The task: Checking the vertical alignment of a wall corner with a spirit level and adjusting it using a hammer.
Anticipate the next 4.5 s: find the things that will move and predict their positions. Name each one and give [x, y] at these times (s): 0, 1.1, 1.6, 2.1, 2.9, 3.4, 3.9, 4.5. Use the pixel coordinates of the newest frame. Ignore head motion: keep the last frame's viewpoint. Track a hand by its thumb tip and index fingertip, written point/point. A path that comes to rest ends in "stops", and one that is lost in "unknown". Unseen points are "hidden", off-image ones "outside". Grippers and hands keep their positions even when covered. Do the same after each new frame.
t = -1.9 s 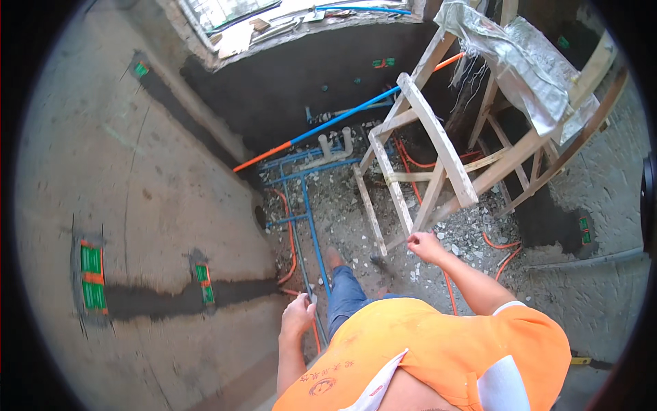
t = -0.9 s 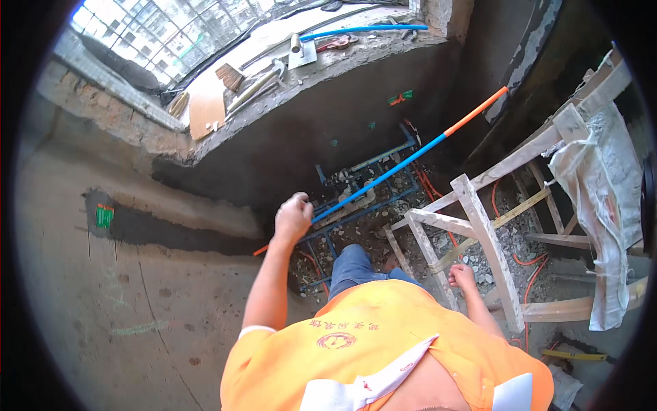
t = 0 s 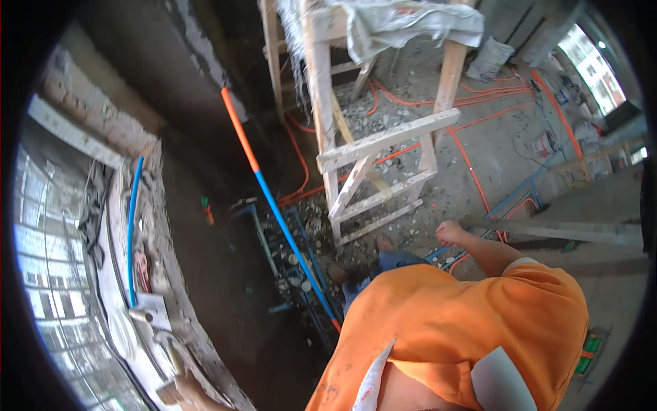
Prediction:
claw hammer with wooden handle: [176, 363] outside outside hidden hidden hidden hidden hidden
yellow spirit level: [475, 65] [475, 65] [475, 65] [475, 65] [475, 65] [475, 65] [475, 65] [472, 26]
left hand: [188, 372]/[183, 378] outside outside [526, 34]/[520, 21] [482, 44]/[481, 42] [527, 13]/[520, 10] [501, 4]/[496, 0] [502, 95]/[498, 98]
right hand: [436, 236]/[436, 235] [474, 248]/[474, 250] [476, 273]/[476, 273] [503, 216]/[503, 217] [516, 136]/[513, 137] [500, 100]/[500, 102] [476, 45]/[476, 46] [459, 27]/[460, 30]

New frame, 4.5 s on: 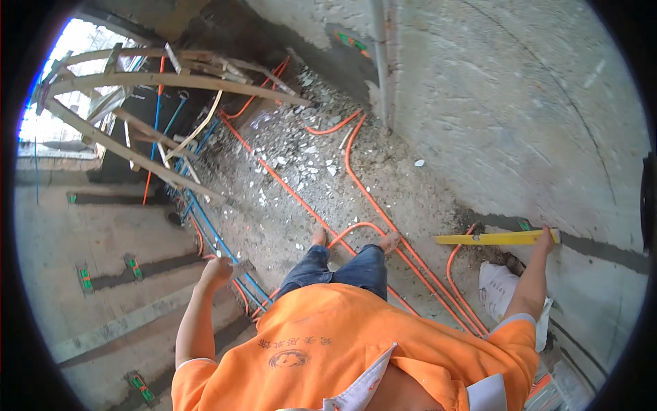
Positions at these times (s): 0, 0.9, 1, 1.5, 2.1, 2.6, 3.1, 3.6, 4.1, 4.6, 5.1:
yellow spirit level: [497, 238] [286, 176] [265, 158] [243, 94] [191, 106] [176, 113] [183, 116] [209, 126] [238, 95] [242, 34] [293, 4]
wooden stepladder with white sack: [144, 113] [144, 113] [144, 113] [144, 113] [142, 100] [142, 103] [139, 107] stops
left hand: [228, 266]/[229, 261] [213, 268]/[215, 265] [204, 256]/[207, 253] [177, 204]/[180, 205] [141, 142]/[148, 140] [136, 141]/[142, 141] [140, 153]/[146, 153] [166, 208]/[167, 210] [248, 177]/[250, 180] [280, 157]/[280, 163] [247, 62]/[246, 65]
right hand: [544, 222]/[544, 229] [354, 146]/[365, 136] [316, 127]/[324, 114] [211, 74]/[212, 57] [184, 68]/[193, 51] [181, 69]/[191, 53] [172, 90]/[175, 78] [220, 101]/[226, 87] [236, 73]/[241, 56] [252, 12]/outside outside

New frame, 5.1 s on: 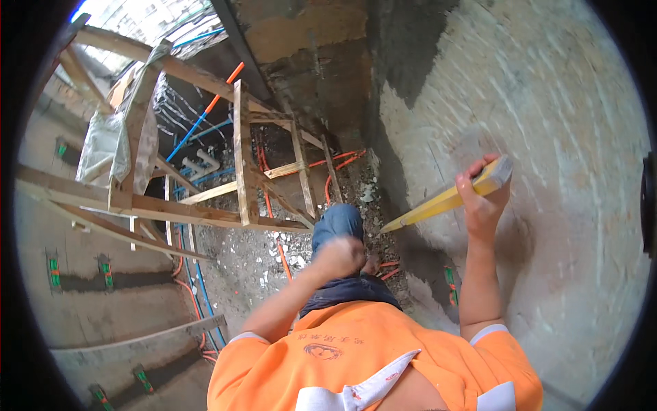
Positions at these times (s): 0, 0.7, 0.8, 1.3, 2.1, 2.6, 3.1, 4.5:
yellow spirit level: [443, 201] [335, 20] outside outside outside hidden hidden hidden
left hand: [354, 257]/[349, 253] [141, 140]/[117, 148] [143, 155]/[118, 154] [157, 169]/[133, 157] [168, 170]/[147, 163] [173, 178]/[153, 170] outside outside
right hand: [459, 178]/[484, 160] outside outside outside outside unknown

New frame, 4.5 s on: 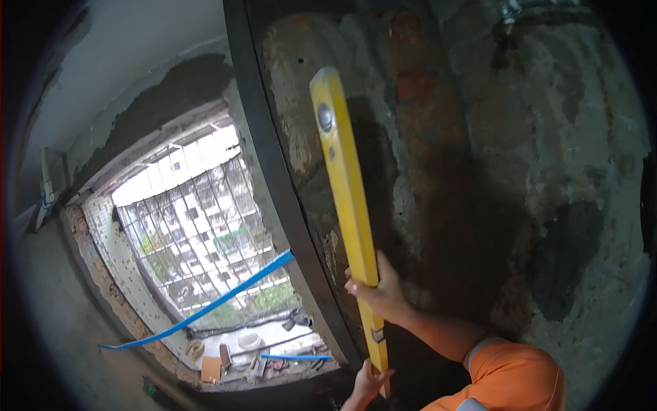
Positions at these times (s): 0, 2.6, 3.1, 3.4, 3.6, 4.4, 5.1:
yellow spirit level: [356, 231] [364, 269] [377, 290] [377, 291] [379, 291] [386, 280] [389, 267]
left hand: [389, 371]/[378, 361] [331, 311]/[332, 295] [331, 312]/[335, 296] [331, 313]/[335, 296] [328, 312]/[319, 296] [340, 293]/[315, 272] [326, 283]/[306, 269]
right hand: [351, 284]/[355, 257] [342, 309]/[351, 291] [344, 325]/[352, 309] [344, 326]/[351, 310] [346, 325]/[353, 310] [337, 329]/[338, 315] [348, 338]/[353, 324]

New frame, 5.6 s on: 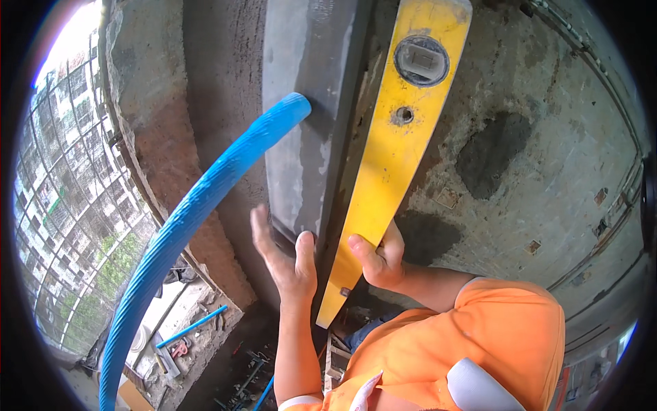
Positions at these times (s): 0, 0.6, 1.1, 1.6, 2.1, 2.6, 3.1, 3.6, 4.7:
yellow spirit level: [382, 185] [375, 177] [388, 175] [387, 175] [398, 160] [399, 161] [402, 161] [402, 161] [415, 246]
left hand: [307, 235]/[256, 214] [323, 246]/[282, 212] [333, 259]/[280, 218] [334, 258]/[280, 216] [332, 268]/[282, 223] [325, 275]/[282, 233] [327, 273]/[284, 230] [329, 274]/[285, 231] [315, 366]/[311, 360]
right hand: [356, 239]/[357, 216] [353, 219]/[352, 187] [345, 236]/[350, 200] [343, 241]/[342, 214] [349, 231]/[348, 203] [350, 228]/[348, 198] [350, 230]/[349, 200] [348, 230]/[347, 197] [426, 219]/[408, 199]

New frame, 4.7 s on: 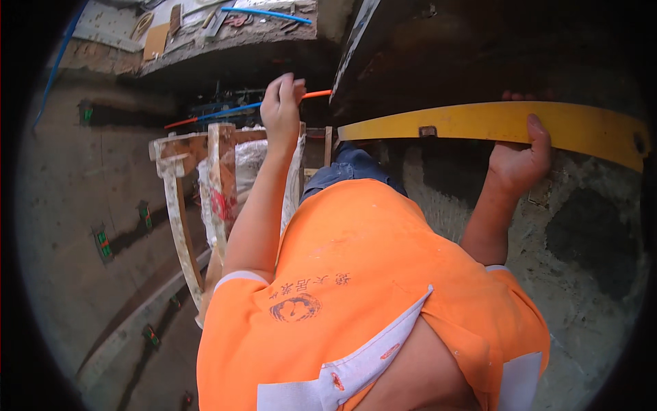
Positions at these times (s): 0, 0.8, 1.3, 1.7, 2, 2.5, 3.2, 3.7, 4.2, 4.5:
claw hammer with wooden handle: hidden [252, 196] [236, 212] [243, 218] [245, 223] [316, 206] [412, 152] [367, 128] [348, 113] [351, 114]
yellow spirit level: [493, 121] [435, 133] [385, 147] [369, 162] [327, 154] [328, 159] stops
left hand: [286, 80]/[293, 77] [250, 207]/[253, 209] [246, 194]/[251, 195] [253, 202]/[254, 202] [251, 215]/[250, 218] [314, 211]/[313, 201] [357, 68]/[330, 41] [352, 61]/[348, 46] [353, 62]/[349, 52] [354, 63]/[350, 51]
right hand: [535, 118]/[543, 92] [533, 127]/[524, 98] [442, 144]/[439, 128] [449, 144]/[439, 136] [357, 145]/[350, 148] [320, 163]/[317, 176] [401, 155]/[397, 151] [373, 138]/[370, 132] [354, 116]/[355, 117] [359, 116]/[360, 117]

